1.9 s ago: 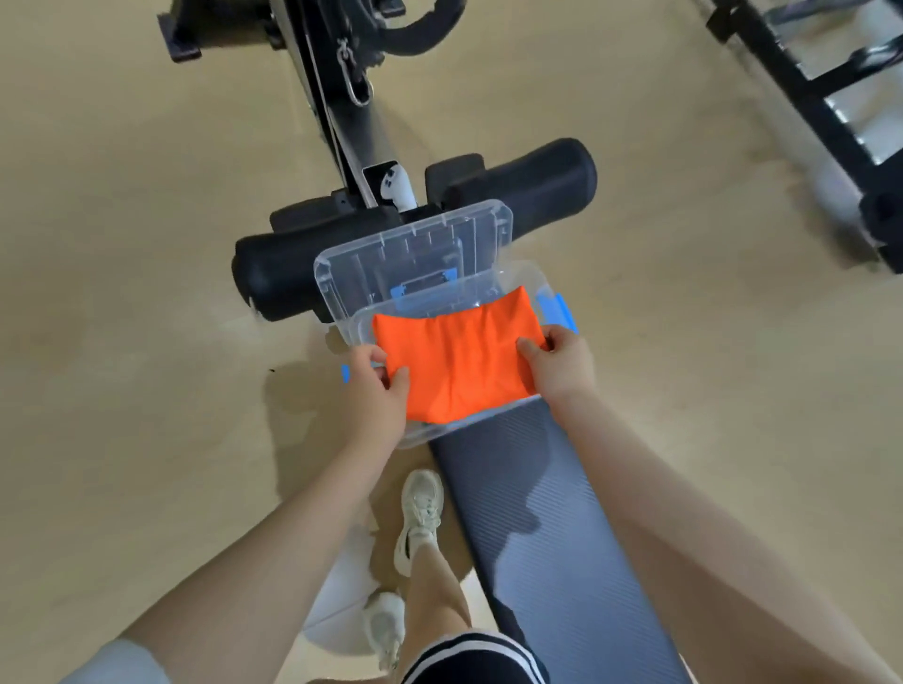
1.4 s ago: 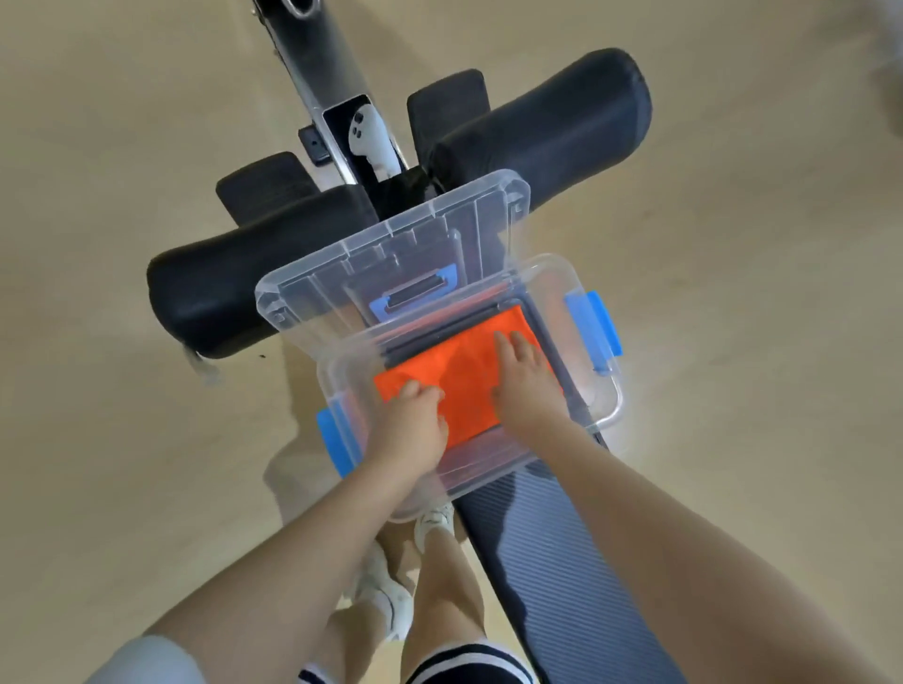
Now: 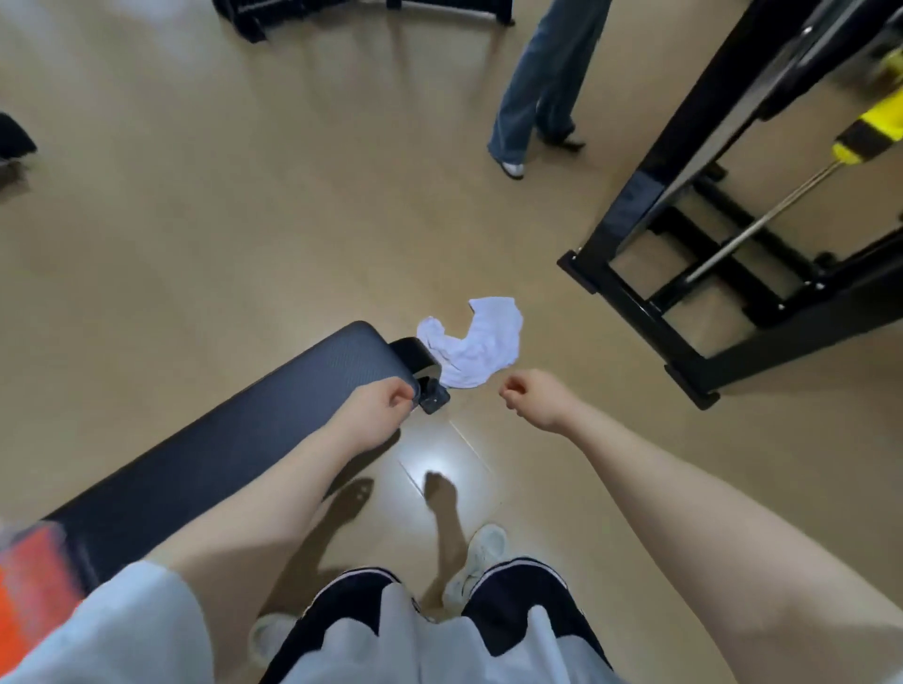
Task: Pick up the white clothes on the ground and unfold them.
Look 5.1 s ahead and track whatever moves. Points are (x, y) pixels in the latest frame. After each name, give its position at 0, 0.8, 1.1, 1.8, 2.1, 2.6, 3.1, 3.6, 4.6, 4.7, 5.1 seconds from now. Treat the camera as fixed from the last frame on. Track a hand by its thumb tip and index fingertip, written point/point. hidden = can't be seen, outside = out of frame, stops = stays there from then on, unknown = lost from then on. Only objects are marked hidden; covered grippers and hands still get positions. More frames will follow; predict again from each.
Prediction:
white tank top: (477, 350) (477, 350) (477, 350) (481, 338) (484, 286) (530, 157) (518, 92) (558, 131) (672, 162) (674, 171) (687, 184)
left hand: (405, 398)/(413, 395) (511, 280)/(508, 282) (494, 301)/(490, 303) (491, 353)/(476, 356) (488, 313)/(489, 316) (508, 132)/(514, 141) (514, 7)/(523, 8) (547, 86)/(548, 91) (631, 96)/(645, 100) (627, 107)/(642, 112) (628, 161)/(622, 151)
right hand: (510, 393)/(509, 407) (580, 290)/(582, 292) (541, 313)/(539, 321) (500, 342)/(499, 344) (500, 269)/(500, 269) (557, 140)/(548, 131) (523, 123)/(532, 136) (566, 62)/(563, 65) (682, 121)/(667, 103) (682, 117)/(682, 114) (670, 125)/(677, 127)

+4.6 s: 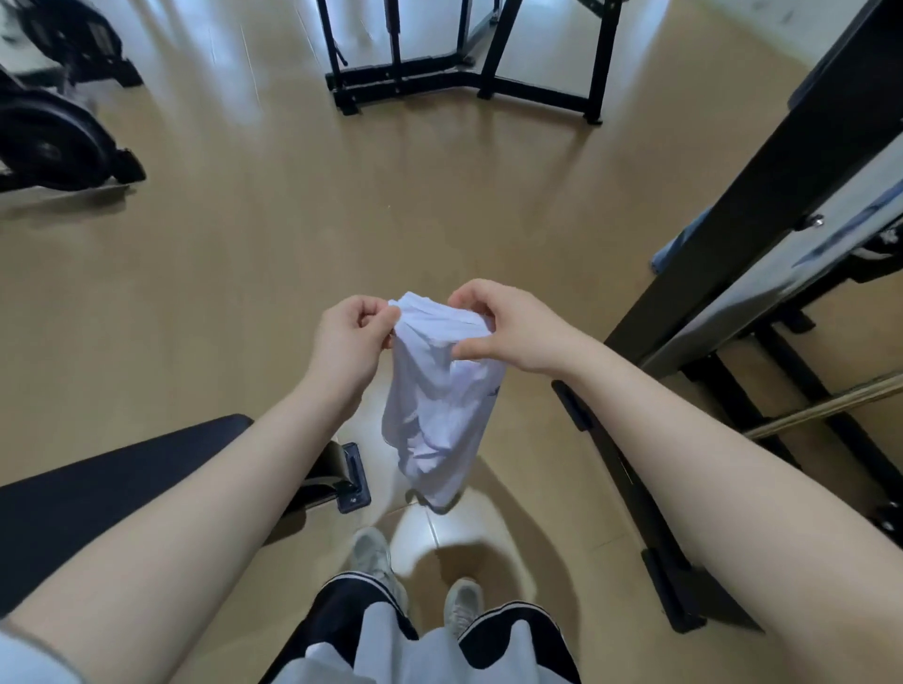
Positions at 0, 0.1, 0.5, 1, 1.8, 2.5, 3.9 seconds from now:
white tank top: (440, 395) (436, 407) (428, 438) (377, 410) (302, 396) (366, 455) (324, 394)
left hand: (393, 305)/(397, 317) (383, 318)/(386, 331) (380, 380)/(381, 363) (373, 330)/(366, 339) (240, 285)/(247, 267) (340, 424)/(329, 420) (233, 321)/(232, 317)
right hand: (452, 351)/(448, 320) (453, 345)/(455, 341) (414, 358)/(428, 360) (407, 346)/(411, 340) (363, 413)/(368, 419) (411, 425)/(407, 404) (335, 471)/(328, 459)

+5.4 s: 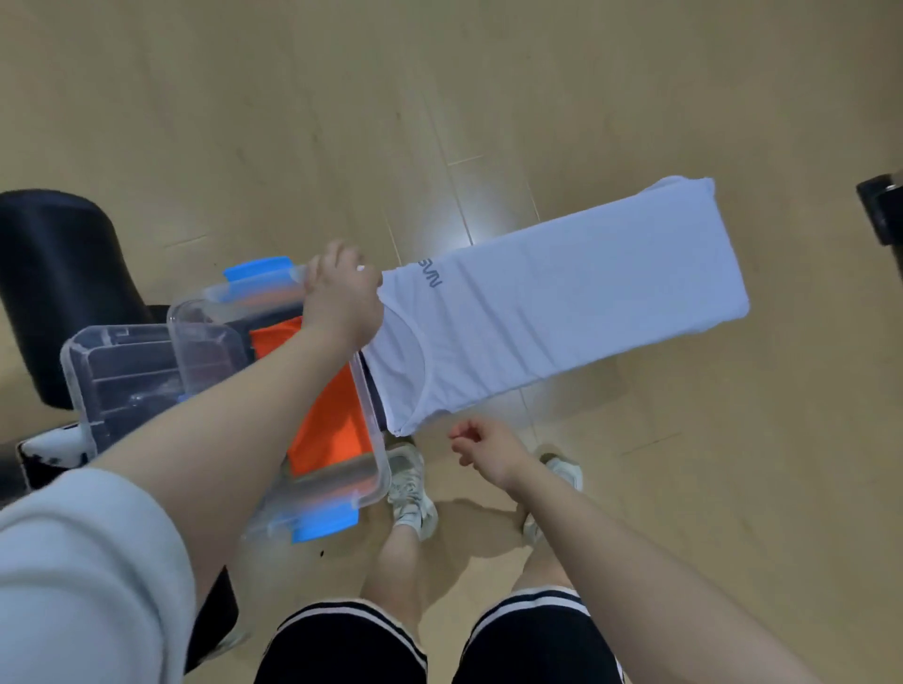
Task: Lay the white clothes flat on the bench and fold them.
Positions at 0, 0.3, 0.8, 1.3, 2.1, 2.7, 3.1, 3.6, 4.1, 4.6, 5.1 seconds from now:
white tank top: (550, 303) (542, 304) (542, 304) (548, 324) (567, 299) (580, 294) (602, 286) (589, 287) (595, 293) (555, 296) (542, 301)
left hand: (364, 295)/(364, 287) (480, 379)/(481, 373) (537, 391)/(515, 393) (532, 406)/(532, 394) (532, 356)/(538, 350) (671, 322)/(674, 322) (684, 307)/(698, 309) (691, 296)/(677, 288) (703, 366)/(711, 347) (558, 368)/(534, 355) (498, 354)/(483, 352)
right hand: (456, 441)/(448, 438) (572, 434)/(563, 437) (601, 382)/(589, 381) (597, 370)/(599, 373) (664, 317)/(660, 321) (734, 305)/(715, 307) (735, 305)/(739, 311) (723, 280)/(719, 251) (764, 283)/(763, 282) (629, 338)/(618, 336) (594, 319)/(582, 310)

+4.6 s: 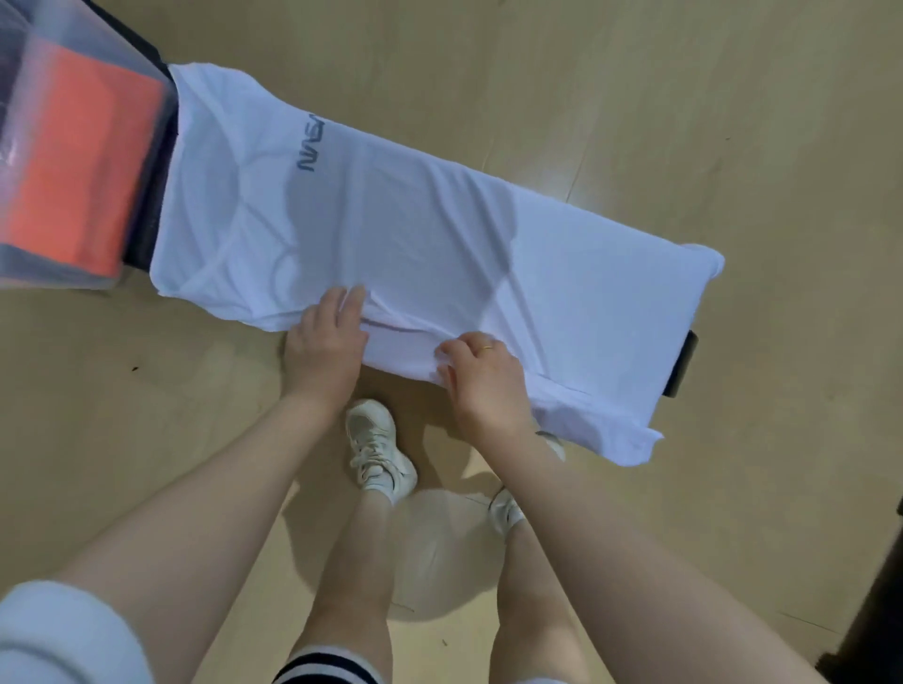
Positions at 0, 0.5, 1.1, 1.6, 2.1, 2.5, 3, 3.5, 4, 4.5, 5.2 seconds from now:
white tank top: (416, 261) (400, 256) (408, 250) (400, 254) (428, 263) (422, 264) (411, 257) (411, 257) (414, 297) (420, 231) (401, 243)
left hand: (354, 340)/(348, 309) (294, 273)/(292, 262) (354, 262)/(342, 274) (482, 363)/(489, 349) (499, 404)/(504, 380) (430, 378)/(420, 339) (364, 316)/(371, 272) (415, 125)/(427, 133) (429, 175)/(408, 189) (407, 118)/(391, 102) (536, 234)/(527, 238)
right hand: (446, 367)/(449, 358) (434, 319)/(434, 301) (473, 364)/(465, 332) (618, 428)/(633, 412) (703, 404)/(698, 415) (511, 419)/(500, 373) (487, 339)/(511, 307) (533, 170)/(527, 184) (497, 206)/(500, 231) (559, 167)/(566, 162) (665, 199)/(652, 196)

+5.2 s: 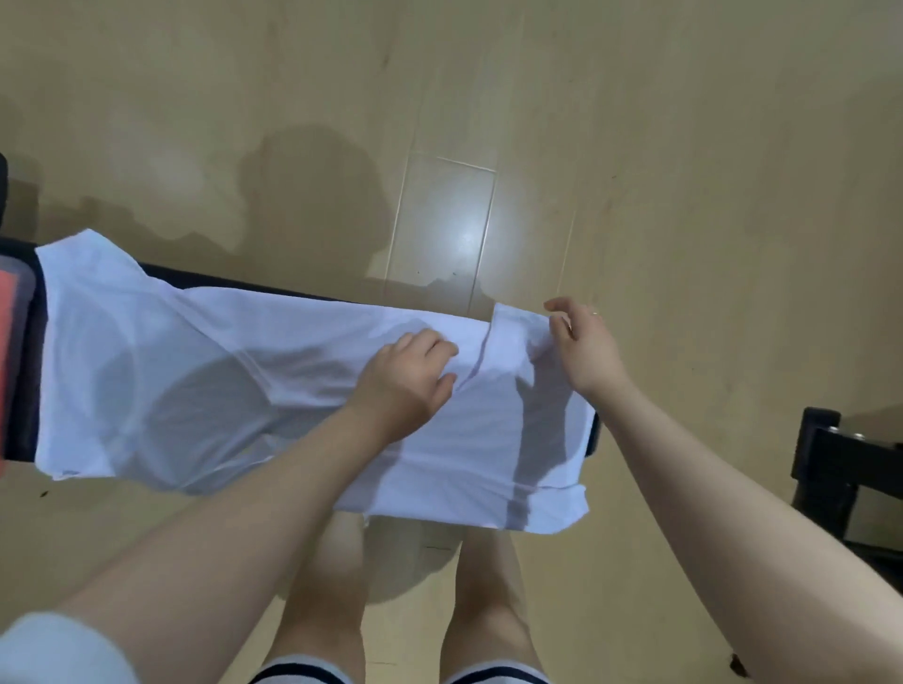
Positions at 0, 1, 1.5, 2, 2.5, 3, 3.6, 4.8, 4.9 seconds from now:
white tank top: (317, 395) (368, 396) (373, 403) (349, 397) (340, 395) (330, 398) (252, 428) (302, 422) (290, 418)
left hand: (445, 381)/(440, 371) (560, 392)/(563, 387) (548, 392)/(550, 336) (482, 426)/(468, 373) (327, 482)/(323, 460) (248, 516)/(246, 455) (118, 327)/(117, 274) (71, 475)/(90, 490) (71, 462)/(111, 453)
right hand: (557, 318)/(547, 307) (629, 377)/(618, 372) (614, 349)/(617, 359) (530, 444)/(529, 391) (498, 498)/(493, 483) (447, 491)/(430, 465) (144, 279)/(167, 264) (63, 316)/(65, 299) (66, 310)/(75, 307)

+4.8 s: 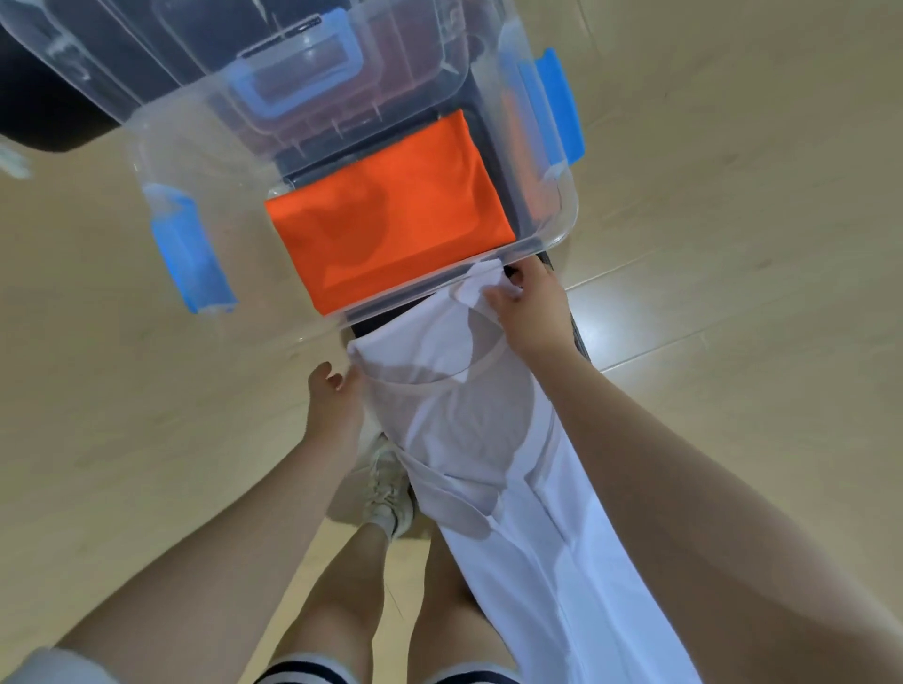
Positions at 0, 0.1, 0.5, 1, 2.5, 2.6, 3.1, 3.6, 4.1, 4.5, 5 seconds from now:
white tank top: (529, 522) (530, 517) (527, 522) (507, 529) (525, 590) (512, 602) (517, 601) (549, 550) (550, 565) (547, 557) (579, 607)
left hand: (357, 359)/(337, 361) (364, 348)/(377, 357) (363, 358)/(377, 361) (332, 363)/(324, 391) (376, 385)/(372, 368) (342, 359)/(330, 351) (402, 483)/(399, 499) (504, 589)/(474, 569) (510, 656)/(489, 637) outside outside
right hand: (496, 287)/(501, 269) (504, 289)/(503, 284) (507, 301)/(507, 300) (504, 293)/(504, 298) (559, 307)/(557, 311) (547, 276)/(549, 286) (606, 395)/(609, 403) (652, 522)/(649, 509) (698, 637)/(701, 612) (709, 665)/(722, 639) outside

